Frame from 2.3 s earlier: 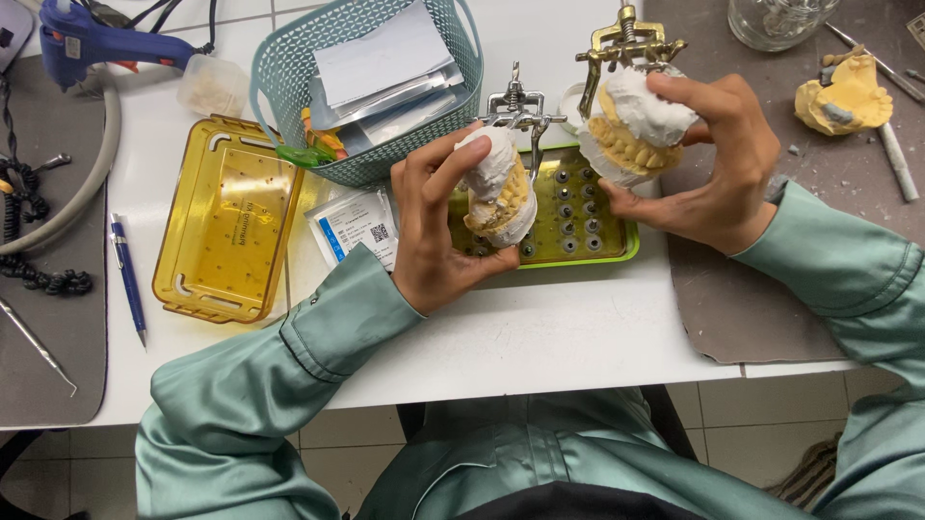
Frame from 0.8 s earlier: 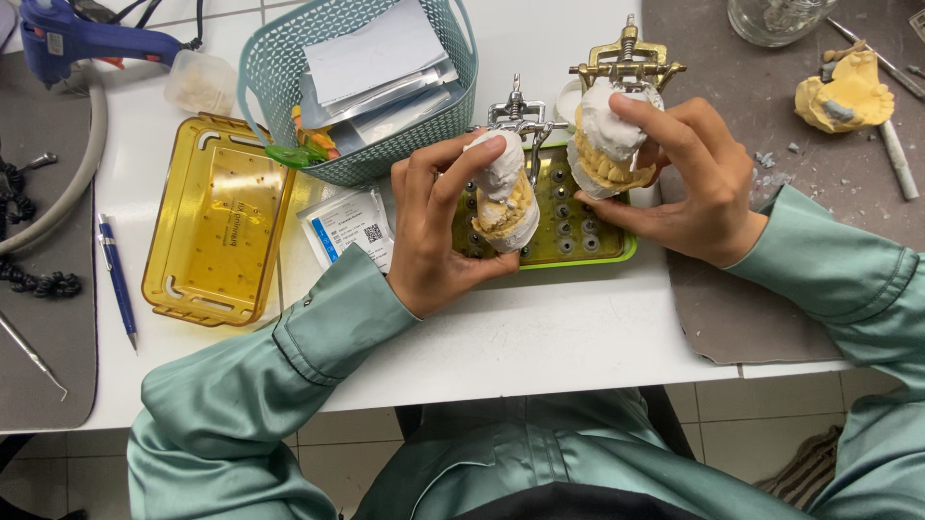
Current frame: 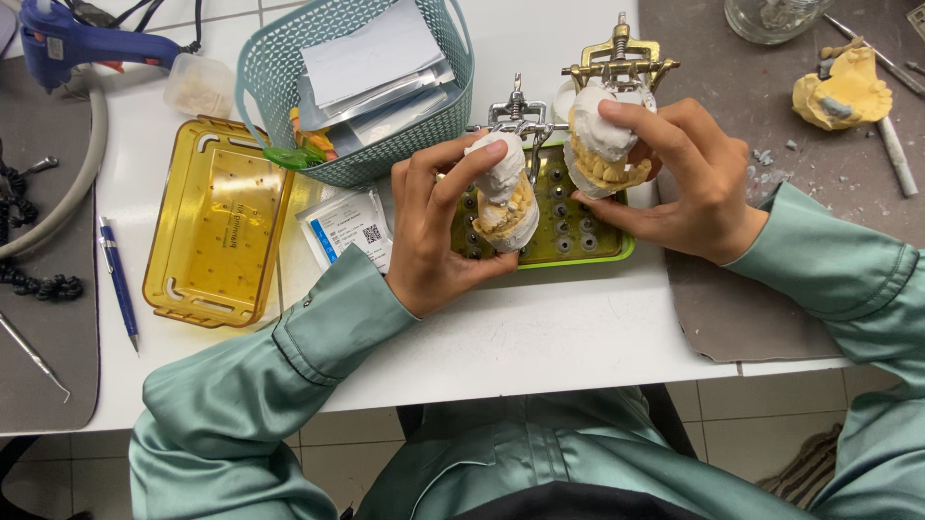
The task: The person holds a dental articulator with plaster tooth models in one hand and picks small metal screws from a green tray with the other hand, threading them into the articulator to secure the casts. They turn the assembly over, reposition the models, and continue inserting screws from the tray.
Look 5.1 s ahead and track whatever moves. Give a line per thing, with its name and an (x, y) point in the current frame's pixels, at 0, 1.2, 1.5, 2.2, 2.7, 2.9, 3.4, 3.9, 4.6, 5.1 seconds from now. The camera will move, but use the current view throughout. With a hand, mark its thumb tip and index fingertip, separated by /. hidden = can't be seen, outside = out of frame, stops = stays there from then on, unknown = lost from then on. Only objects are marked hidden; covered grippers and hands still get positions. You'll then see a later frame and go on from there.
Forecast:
silver articulator with plaster tooth models: (504, 181) (508, 180) (508, 181) (502, 166) (335, 31) (323, 32) (348, 42) (339, 13) (344, 5) (324, 8)
brass articulator with plaster tooth models: (610, 123) (609, 122) (609, 122) (608, 120) (611, 119) (610, 119) (610, 120) (614, 119) (618, 107) (619, 107)
left hand: (515, 260)/(491, 154) (513, 255)/(493, 154) (514, 255)/(495, 154) (527, 237)/(480, 157) (380, 102)/(275, 29) (357, 93)/outside (340, 116)/outside (321, 98)/(344, 59) (329, 67)/(326, 65) (338, 37)/(330, 45)
right hand: (585, 191)/(613, 114) (586, 191)/(611, 116) (583, 191)/(610, 115) (587, 191)/(612, 111) (583, 189)/(613, 112) (584, 189)/(616, 111) (585, 190)/(615, 112) (588, 190)/(619, 112) (598, 179)/(628, 99) (600, 182)/(628, 99)

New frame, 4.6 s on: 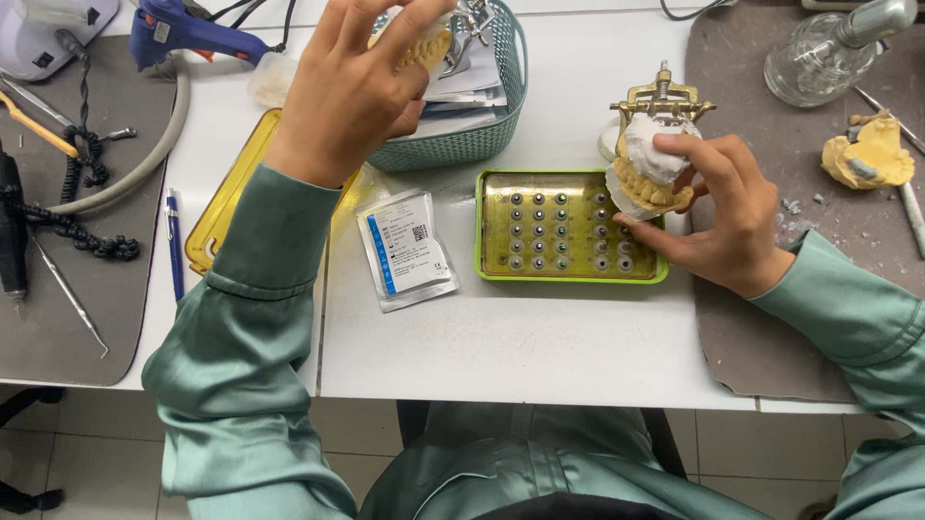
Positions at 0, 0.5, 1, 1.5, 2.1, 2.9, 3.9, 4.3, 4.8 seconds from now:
silver foil pouch with blue-striped label: hidden hidden (433, 50) (438, 57) (433, 61) (535, 212) (552, 242) stops
left hand: (397, 88)/(396, 86) (413, 64)/(407, 69) (369, 21)/(359, 15) (374, 30)/(368, 20) (375, 30)/(366, 28) (475, 144)/(460, 126) (542, 253)/(551, 185) (544, 253)/(554, 188) (545, 251)/(556, 193)

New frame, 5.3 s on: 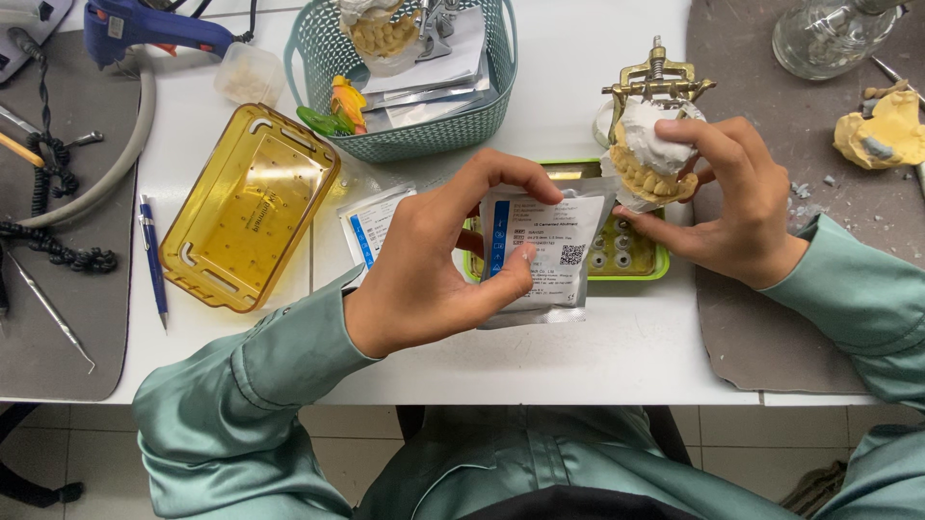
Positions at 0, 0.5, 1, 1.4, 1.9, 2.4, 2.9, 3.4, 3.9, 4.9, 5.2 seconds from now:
brass articulator with plaster tooth models: (655, 136) (655, 137) (654, 138) (654, 138) (654, 137) (653, 137) (654, 136) (656, 137) (658, 135) (596, 356) (595, 373)
silver foil pouch with blue-striped label: (542, 251) (534, 243) (509, 200) (500, 147) (478, 140) (452, 97) (436, 73) (460, 74) (419, 55) stops
left hand: (529, 254)/(542, 192) (525, 246)/(534, 184) (499, 201)/(497, 140) (487, 183)/(469, 172) (484, 237)/(495, 229) (470, 180)/(481, 180) (435, 125)/(463, 83) (423, 89)/(434, 69) (452, 126)/(422, 35) (598, 368)/(620, 337) (589, 379)/(612, 358)
right hand: (628, 209)/(667, 130) (627, 209)/(670, 131) (625, 210)/(667, 133) (627, 209)/(670, 130) (625, 210)/(669, 129) (623, 207)/(667, 128) (626, 208)/(668, 129) (623, 210)/(667, 131) (624, 207)/(668, 133) (626, 383)/(643, 395) (639, 222)/(644, 195)

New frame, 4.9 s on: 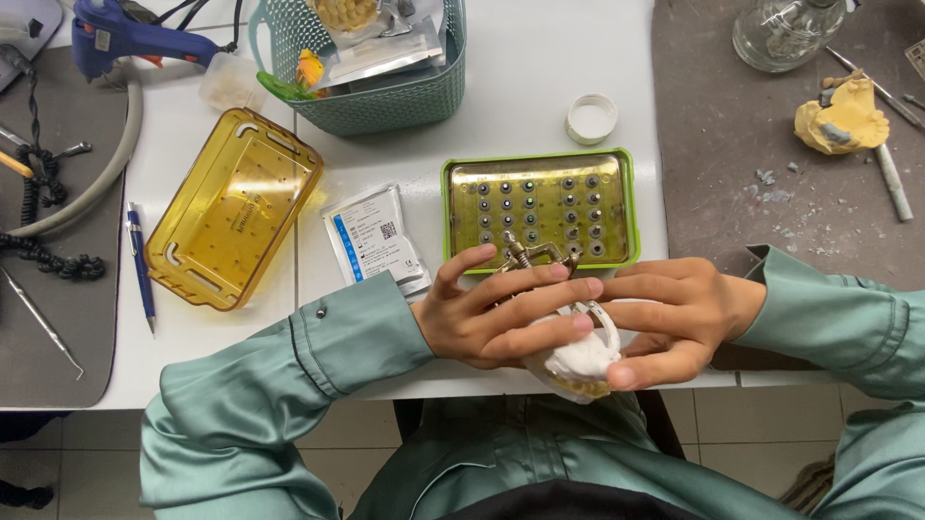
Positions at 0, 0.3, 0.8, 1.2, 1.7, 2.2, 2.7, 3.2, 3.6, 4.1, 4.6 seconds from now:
brass articulator with plaster tooth models: (569, 332) (570, 350) (571, 345) (574, 332) (565, 285) (561, 300) (563, 312) (558, 316) (556, 313) (550, 297) (556, 298)
green tray of small metal screws: (541, 211) (541, 211) (541, 211) (546, 202) (548, 161) stops
left hand: (573, 347)/(589, 311) (566, 357)/(584, 333) (550, 373)/(570, 317) (558, 363)/(574, 303) (543, 323)/(559, 256) (547, 327)/(566, 281) (553, 369)/(593, 310) (566, 311)/(603, 338) (557, 305)/(599, 336) (571, 345)/(571, 268) (584, 371)/(609, 300)
right hand: (599, 359)/(613, 365) (609, 206)/(610, 179) (612, 204)/(601, 195) (615, 188)/(606, 178) (615, 185)/(611, 166) (609, 185)/(612, 171) (613, 186)/(613, 172) (613, 185)/(612, 175) (610, 186)/(610, 174) (618, 187)/(616, 175) (618, 182)/(616, 170)

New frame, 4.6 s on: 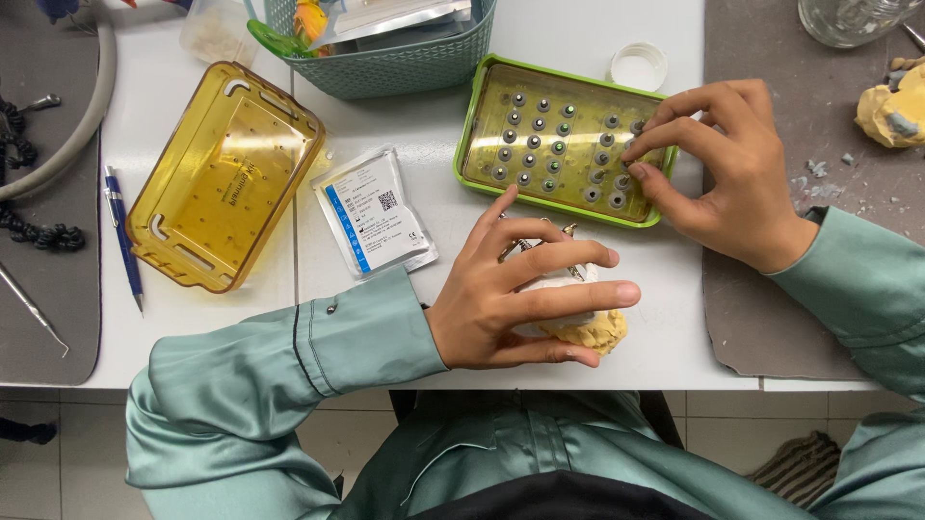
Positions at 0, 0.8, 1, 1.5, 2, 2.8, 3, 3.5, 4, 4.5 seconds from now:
brass articulator with plaster tooth models: (567, 296) (571, 297) (571, 299) (572, 312) (583, 324) (558, 290) (563, 291) (562, 290) (544, 277) (541, 273)
green tray of small metal screws: (564, 142) (564, 142) (564, 142) (564, 142) (564, 142) (564, 142) (564, 142) (568, 141) (565, 145) (559, 167)
left hand: (591, 372)/(625, 303) (592, 369)/(625, 320) (587, 367)/(621, 317) (582, 382)/(619, 283) (594, 399)/(625, 310) (577, 332)/(566, 214) (573, 323)/(573, 201) (557, 315)/(592, 243) (505, 276)/(585, 245) (502, 278)/(574, 246)
right hand: (639, 166)/(638, 153) (638, 165)/(637, 152) (638, 166)/(637, 153) (640, 166)/(637, 153) (640, 166)/(640, 154) (640, 168)/(639, 153) (642, 166)/(641, 151) (654, 160)/(656, 105) (654, 148)/(645, 108) (649, 164)/(639, 139)

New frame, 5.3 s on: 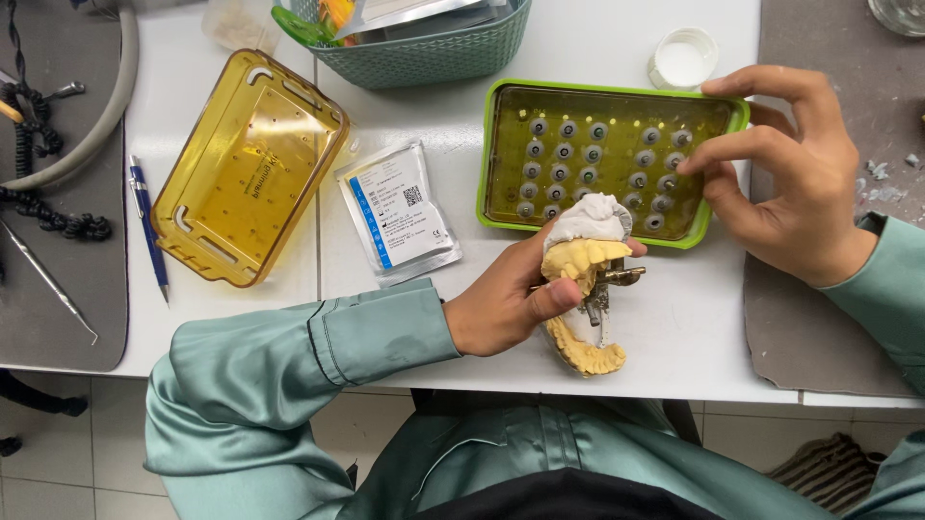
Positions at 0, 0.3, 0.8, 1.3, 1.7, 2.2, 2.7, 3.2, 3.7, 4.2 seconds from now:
left hand: (570, 295)/(611, 224) (593, 303)/(623, 222) (613, 305)/(641, 237) (612, 307)/(643, 238) (609, 306)/(636, 242) (609, 304)/(630, 241) (606, 305)/(629, 238) (608, 301)/(633, 236) (611, 308)/(643, 238) (612, 306)/(643, 236)
right hand: (716, 155)/(699, 158) (712, 165)/(695, 171) (716, 172)/(699, 173) (709, 177)/(707, 170) (680, 210)/(705, 172) (673, 216)/(698, 170) (666, 213)/(692, 174) (660, 210)/(685, 173) (684, 199)/(690, 179) (677, 220)/(672, 209)

